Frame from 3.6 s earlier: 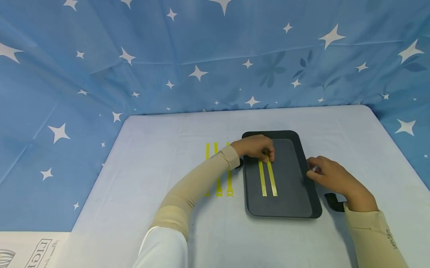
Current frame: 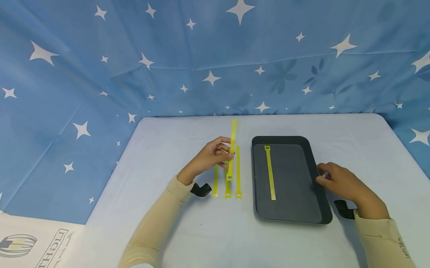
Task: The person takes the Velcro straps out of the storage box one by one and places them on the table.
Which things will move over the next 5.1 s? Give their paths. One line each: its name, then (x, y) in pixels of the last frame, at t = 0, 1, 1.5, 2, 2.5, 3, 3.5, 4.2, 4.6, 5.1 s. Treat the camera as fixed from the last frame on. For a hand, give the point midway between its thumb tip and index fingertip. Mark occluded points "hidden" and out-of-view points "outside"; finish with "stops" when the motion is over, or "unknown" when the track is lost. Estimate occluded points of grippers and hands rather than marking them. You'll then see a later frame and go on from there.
yellow Velcro strap: (232, 150) (207, 165) (207, 168) (212, 150) stops
left hand: (236, 149) (213, 162) (212, 167) (209, 169) (214, 163) (226, 159) (240, 158) (258, 157) (267, 161) (275, 167)

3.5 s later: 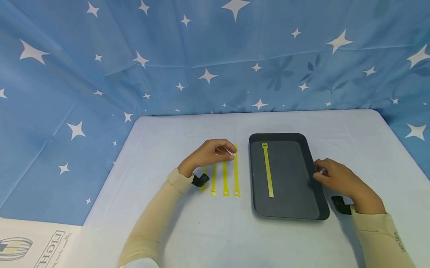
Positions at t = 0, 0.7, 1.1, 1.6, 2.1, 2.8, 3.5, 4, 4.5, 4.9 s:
yellow Velcro strap: (268, 170) (268, 170) (268, 170) (268, 170) (268, 170) (267, 169) (277, 159) (282, 150) (270, 140) (258, 138)
left hand: (237, 156) (256, 154) (264, 158) (273, 165) (274, 164) (272, 167) (282, 159) (284, 151) (275, 138) (261, 136)

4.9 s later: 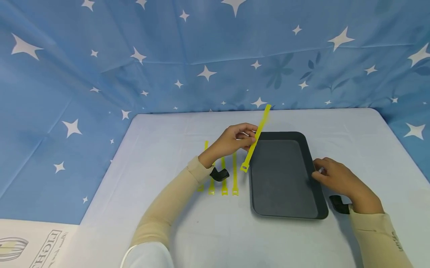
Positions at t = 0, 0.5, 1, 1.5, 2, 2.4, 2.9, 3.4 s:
yellow Velcro strap: (257, 137) (241, 139) (222, 144) (206, 149) (194, 157) (194, 164) stops
left hand: (261, 135) (244, 137) (225, 141) (209, 145) (197, 153) (198, 157) (197, 159) (192, 157)

